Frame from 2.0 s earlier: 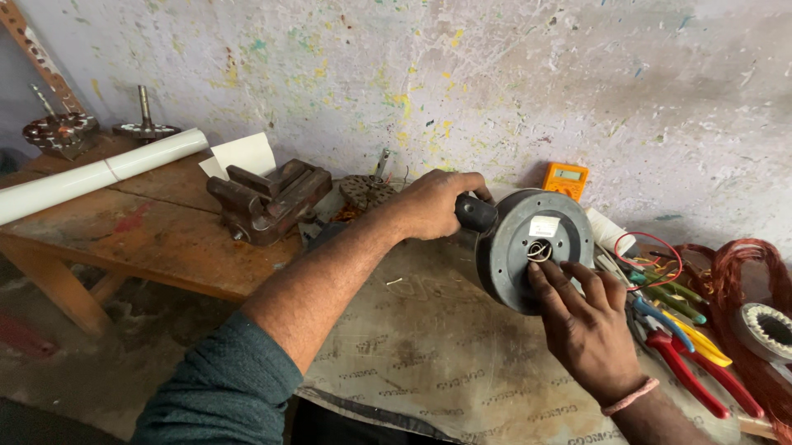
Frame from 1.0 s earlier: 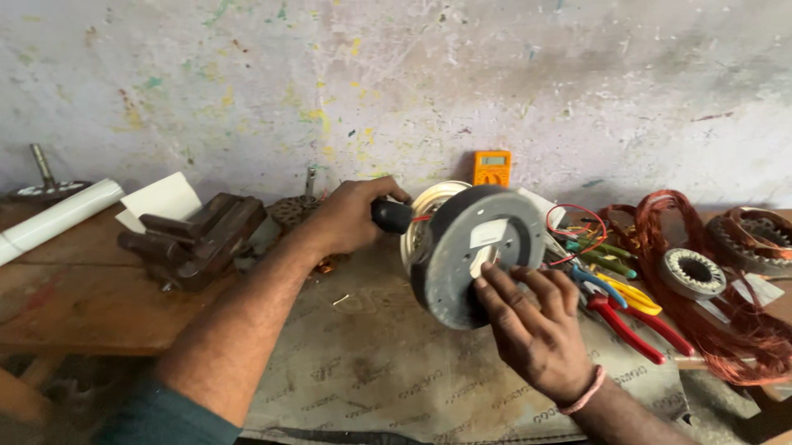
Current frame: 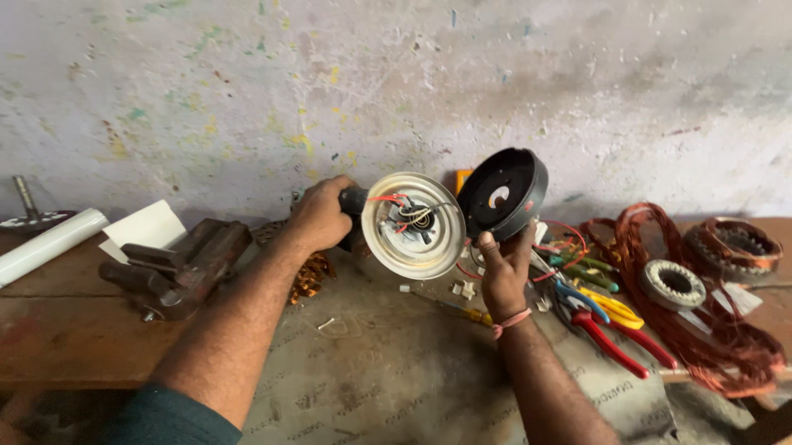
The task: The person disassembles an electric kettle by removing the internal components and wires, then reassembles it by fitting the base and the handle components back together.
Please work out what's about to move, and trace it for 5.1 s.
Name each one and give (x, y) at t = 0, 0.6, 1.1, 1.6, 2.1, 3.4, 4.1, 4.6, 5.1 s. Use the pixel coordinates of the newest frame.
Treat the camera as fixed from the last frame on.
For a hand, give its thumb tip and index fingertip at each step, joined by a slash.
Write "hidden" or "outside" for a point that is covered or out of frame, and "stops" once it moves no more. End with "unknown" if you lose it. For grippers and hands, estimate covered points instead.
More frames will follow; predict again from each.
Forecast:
steel electric kettle body with black handle: (411, 225) (405, 227) (420, 243) (403, 239) (401, 243) (390, 248) (391, 227) (386, 230) (386, 266)
round black kettle base cover: (501, 195) (492, 200) (488, 199) (458, 179) (435, 172) (418, 178) (471, 174) (464, 197) (479, 254)
left hand: (340, 216)/(353, 190) (362, 207)/(356, 160) (426, 217)/(420, 204) (414, 205)/(424, 190) (407, 206)/(419, 206) (400, 218)/(406, 210) (371, 197)/(389, 190) (341, 201)/(331, 216) (358, 300)/(344, 290)
right hand: (483, 236)/(515, 202) (463, 228)/(501, 197) (462, 230)/(498, 196) (452, 242)/(470, 191) (443, 240)/(446, 182) (437, 244)/(423, 186) (443, 237)/(459, 190) (438, 244)/(462, 202) (461, 308)/(476, 270)

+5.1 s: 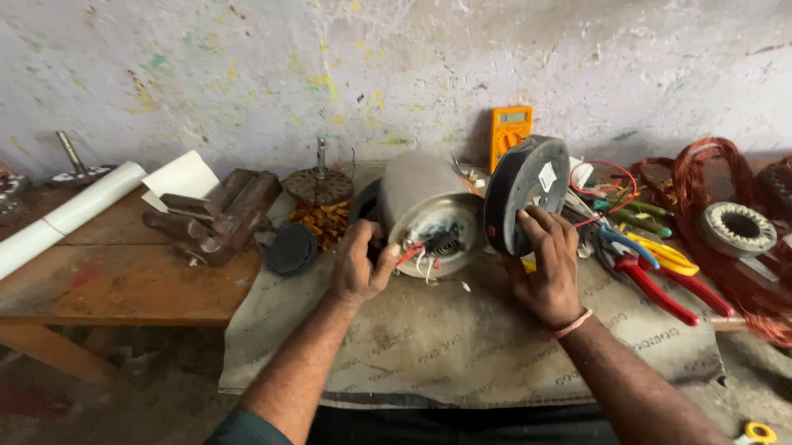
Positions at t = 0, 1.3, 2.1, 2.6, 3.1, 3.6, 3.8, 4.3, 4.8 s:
steel electric kettle body with black handle: (424, 210) (432, 202) (429, 200) (428, 196) (430, 197) (429, 198) (426, 196) (426, 194) (426, 188)
round black kettle base cover: (527, 195) (515, 236) (503, 242) (493, 247) (498, 246) (495, 248) (492, 247) (487, 249) (476, 253)
left hand: (396, 245)/(381, 235) (460, 282)/(459, 277) (471, 287)/(481, 291) (463, 295)/(474, 298) (462, 292)/(469, 296) (460, 294)/(471, 296) (457, 295)/(469, 298) (456, 310)/(466, 297) (468, 317)/(463, 309)
right hand: (505, 254)/(523, 213) (521, 284)/(521, 255) (512, 290)/(509, 258) (503, 295)/(500, 263) (504, 291)/(503, 263) (505, 293)/(500, 265) (504, 298)/(497, 266) (501, 295)/(490, 266) (489, 305)/(477, 266)

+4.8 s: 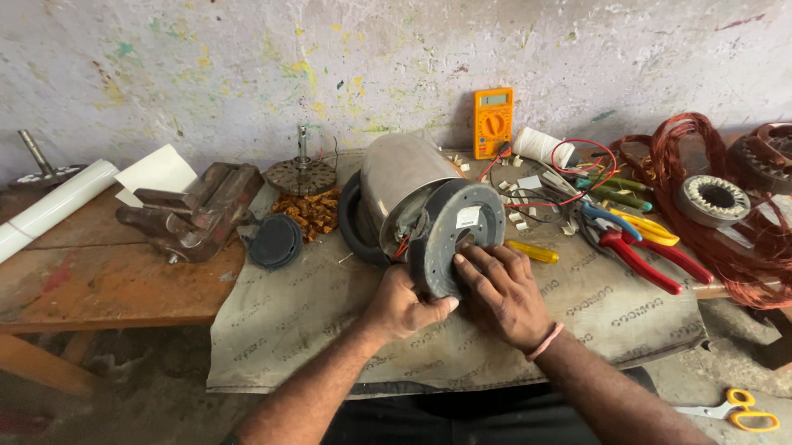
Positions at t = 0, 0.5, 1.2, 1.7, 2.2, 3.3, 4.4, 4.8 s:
round black kettle base cover: (457, 241) (449, 240) (455, 239) (456, 237) (449, 239) (442, 236) stops
left hand: (452, 305)/(446, 298) (443, 300)/(442, 289) (439, 295)/(436, 260) (443, 289)/(418, 239) (431, 285)/(400, 239) (428, 285)/(399, 241) (435, 291)/(417, 257) (431, 291)/(420, 255)
right hand: (472, 291)/(458, 253) (467, 249)/(493, 198) (471, 237)/(494, 212) (469, 235)/(496, 213) (464, 237)/(496, 209) (456, 237)/(481, 187) (455, 229)/(469, 179) (452, 230)/(467, 178)

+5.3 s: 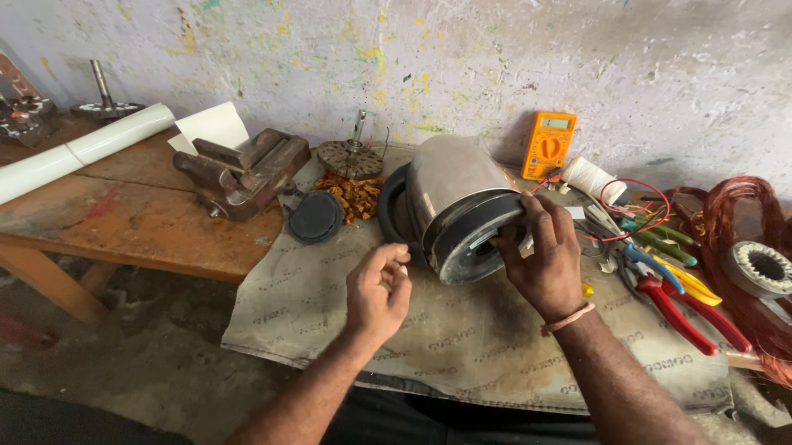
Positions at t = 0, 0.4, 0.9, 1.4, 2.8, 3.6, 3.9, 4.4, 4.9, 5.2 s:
steel electric kettle body with black handle: (453, 179) (451, 179) (453, 176) (453, 175) (470, 192) (447, 185) (451, 186) (446, 186) (464, 179) (466, 175)
round black kettle base cover: (480, 239) (477, 237) (477, 230) (480, 228) (519, 183) (490, 122) (494, 122) (483, 113) (512, 97) (522, 92)
left hand: (407, 275)/(406, 247) (413, 268)/(410, 218) (417, 266)/(414, 204) (418, 258)/(422, 191) (444, 209)/(483, 122) (419, 159)/(440, 71) (441, 143)/(445, 64) (466, 104)/(437, 57) (492, 84)/(465, 40) (484, 79)/(463, 49)
right hand: (497, 238)/(526, 193) (496, 236)/(522, 191) (495, 232)/(517, 185) (498, 232)/(515, 183) (522, 166)/(528, 139) (510, 181)/(518, 129) (520, 179)/(524, 130) (511, 152)/(507, 116) (542, 137)/(535, 111) (559, 127)/(548, 111)

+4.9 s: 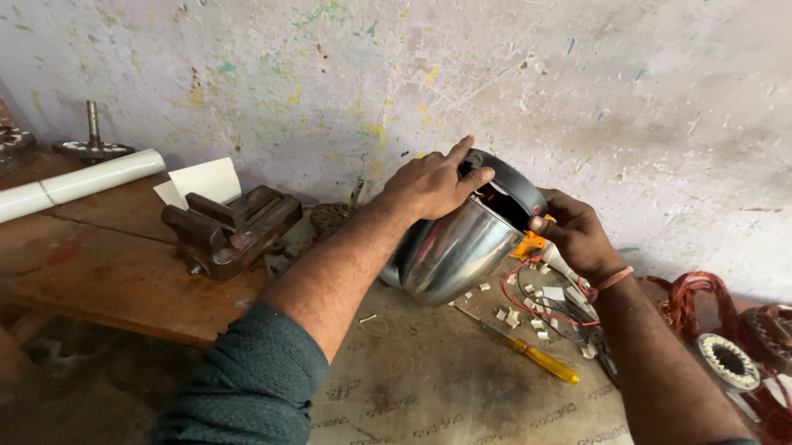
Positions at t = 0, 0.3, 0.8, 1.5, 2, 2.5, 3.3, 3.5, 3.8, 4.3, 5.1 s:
steel electric kettle body with black handle: (455, 252) (458, 249) (462, 248) (452, 265) (449, 275) (441, 277) (436, 275) (440, 277) stops
round black kettle base cover: (505, 185) (514, 182) (521, 183) (498, 183) (488, 186) (491, 185) (489, 188) stops
left hand: (489, 175)/(465, 133) (481, 169)/(463, 140) (478, 176)/(471, 160) (470, 200)/(467, 189) (483, 213)/(480, 210) (477, 226)/(499, 228) (472, 232)/(487, 221) (475, 230)/(478, 217) (492, 232)/(483, 218) (496, 230)/(495, 218) (493, 228)/(492, 218)
right hand: (530, 223)/(523, 199) (545, 216)/(535, 199) (552, 214)/(540, 200) (520, 220)/(517, 195) (513, 232)/(511, 202) (516, 233)/(513, 204) (513, 238)/(510, 208) (512, 241)/(508, 211) (512, 241)/(508, 211) (503, 243)/(502, 212) (502, 243)/(501, 213)

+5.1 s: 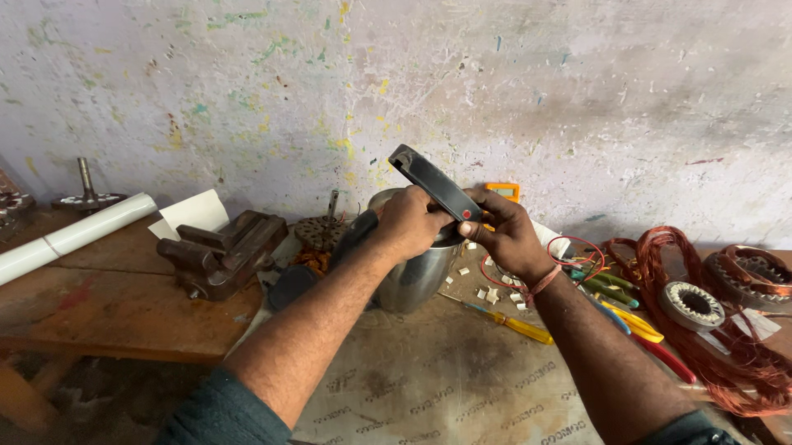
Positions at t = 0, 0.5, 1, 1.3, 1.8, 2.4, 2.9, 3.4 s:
round black kettle base cover: (436, 183) (436, 183) (434, 184) (435, 185) (435, 186) (425, 194) stops
left hand: (451, 216)/(450, 208) (453, 216)/(450, 209) (448, 216)/(447, 210) (449, 221)/(455, 212) (440, 230)/(445, 213) (438, 248)/(425, 210) (419, 227)/(414, 221) (419, 235)/(412, 222)
right hand: (459, 229)/(455, 202) (460, 230)/(455, 199) (458, 229)/(454, 200) (458, 230)/(454, 203) (457, 234)/(454, 201) (450, 239)/(449, 203) stops

